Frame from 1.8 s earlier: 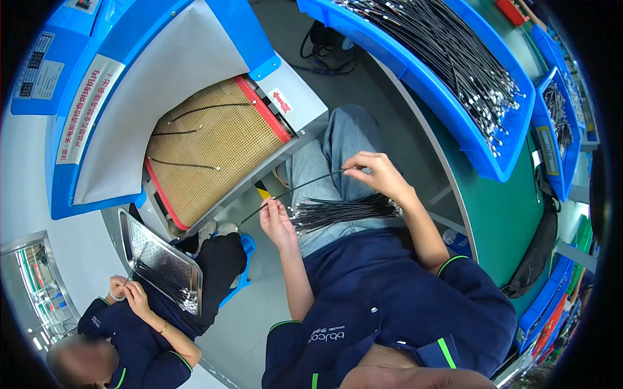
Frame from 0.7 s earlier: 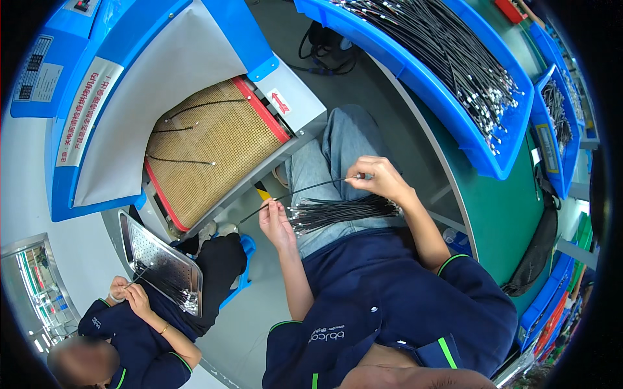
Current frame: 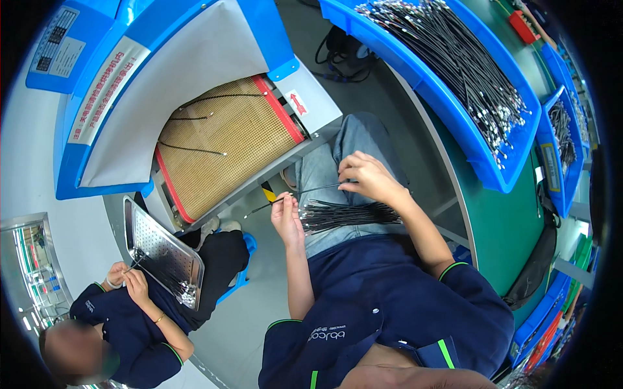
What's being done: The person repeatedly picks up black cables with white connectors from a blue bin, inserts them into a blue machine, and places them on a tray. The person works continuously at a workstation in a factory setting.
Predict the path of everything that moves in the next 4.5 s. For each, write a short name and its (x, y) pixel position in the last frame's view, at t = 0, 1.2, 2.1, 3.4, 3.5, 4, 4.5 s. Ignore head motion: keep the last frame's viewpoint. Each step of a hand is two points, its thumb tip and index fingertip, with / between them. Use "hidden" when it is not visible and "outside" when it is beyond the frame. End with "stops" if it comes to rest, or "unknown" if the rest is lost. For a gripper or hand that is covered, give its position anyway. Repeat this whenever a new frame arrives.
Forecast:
black cable with white connectors: (305, 191) (207, 135) (234, 114) stops
left hand: (285, 197)/(285, 192) (334, 209)/(336, 200) (324, 209)/(322, 205) (320, 207)/(317, 203) (313, 208)/(309, 203) (319, 207)/(314, 200) (317, 209)/(315, 204)
right hand: (343, 189)/(345, 181) (267, 133)/(271, 128) (358, 206)/(357, 200) (339, 201)/(339, 195) (346, 196)/(347, 190) stops

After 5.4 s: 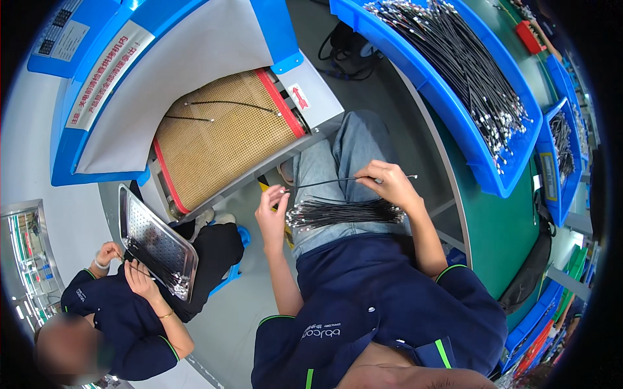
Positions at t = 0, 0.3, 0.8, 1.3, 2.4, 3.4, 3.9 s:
black cable with white connectors: (348, 179) (338, 184) (317, 184) (318, 186) (314, 191) (270, 160) (231, 126)
left hand: (287, 194)/(277, 185) (317, 191)/(315, 182) (290, 195)/(290, 189) (288, 196)/(288, 191) (292, 196)/(292, 191) (353, 224)/(349, 192) (355, 217)/(353, 203)
right hand: (361, 182)/(358, 176) (343, 187)/(342, 181) (366, 176)/(365, 172) (364, 178)/(365, 174) (367, 188)/(372, 180) (318, 156)/(321, 151) (270, 125)/(272, 122)

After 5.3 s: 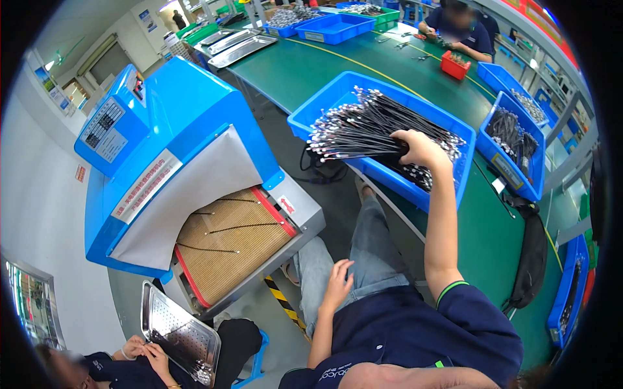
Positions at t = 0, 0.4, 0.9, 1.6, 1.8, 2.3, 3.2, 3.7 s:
bundle of black cables: (380, 144) (370, 136) (373, 144) (373, 144) (373, 144) (373, 144) hidden hidden
black cable with white connectors: hidden hidden hidden (316, 259) (312, 277) (345, 247) stops
left hand: (353, 274)/(352, 261) (349, 286)/(348, 278) (347, 286)/(348, 280) (270, 289)/(259, 280) (287, 287)/(286, 281) (304, 276)/(302, 272) (315, 277)/(312, 273) (313, 279)/(312, 275)
right hand: (405, 160)/(393, 137) (385, 156)/(381, 129) (391, 137)/(391, 132) (325, 266)/(314, 259) (320, 279)/(316, 277) (323, 265)/(319, 260) (322, 274)/(320, 269) (326, 269)/(325, 264)

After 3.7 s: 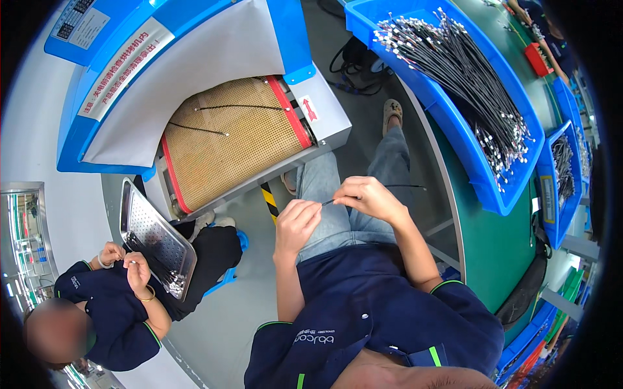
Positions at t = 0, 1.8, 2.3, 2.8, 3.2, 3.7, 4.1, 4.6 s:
black cable with white connectors: (368, 190) (309, 194) (307, 195) (306, 196) (303, 193) (289, 176) (245, 133) (244, 125)
left hand: (318, 210)/(318, 206) (279, 205)/(281, 198) (279, 207)/(281, 201) (279, 205)/(281, 200) (287, 198)/(288, 194) (304, 188)/(302, 178) (339, 209)/(326, 189) (338, 193)/(321, 180)
right hand: (337, 204)/(337, 197) (360, 186)/(360, 181) (358, 190)/(360, 186) (363, 193)/(364, 188) (356, 189)/(360, 179) (330, 179)/(332, 173) (285, 138)/(288, 135) (276, 128)/(280, 126)

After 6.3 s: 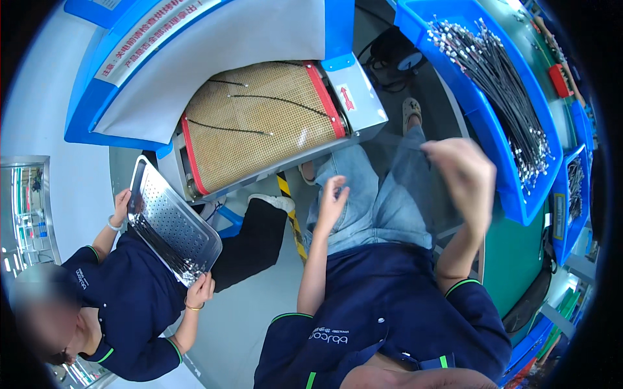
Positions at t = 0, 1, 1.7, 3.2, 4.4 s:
black cable with white connectors: (404, 146) (384, 177) (389, 191) (402, 195) (375, 188)
left hand: (345, 189)/(341, 180) (303, 207)/(303, 202) (339, 206)/(338, 202) (345, 207)/(347, 202) (339, 195)/(336, 183)
right hand: (443, 157)/(438, 146) (406, 184)/(404, 176) (374, 196)/(372, 191) (360, 207)/(360, 201) (379, 192)/(381, 188)

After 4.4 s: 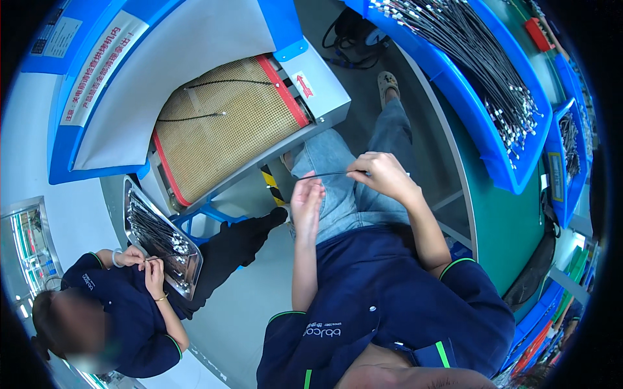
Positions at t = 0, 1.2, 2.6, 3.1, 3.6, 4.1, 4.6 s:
black cable with white connectors: (349, 172) (312, 175) (307, 179) (301, 175) (254, 132) (241, 107) (249, 104)
left hand: (313, 184)/(310, 173) (277, 190)/(277, 183) (282, 189)/(281, 182) (292, 178)/(290, 170) (336, 178)/(336, 174) (338, 177)/(338, 174) (333, 177)/(334, 175)
right hand: (352, 176)/(353, 171) (358, 169)/(358, 162) (356, 173)/(358, 163) (338, 175)/(340, 169) (297, 132)/(300, 127) (276, 111)/(278, 107) (292, 90)/(296, 84)

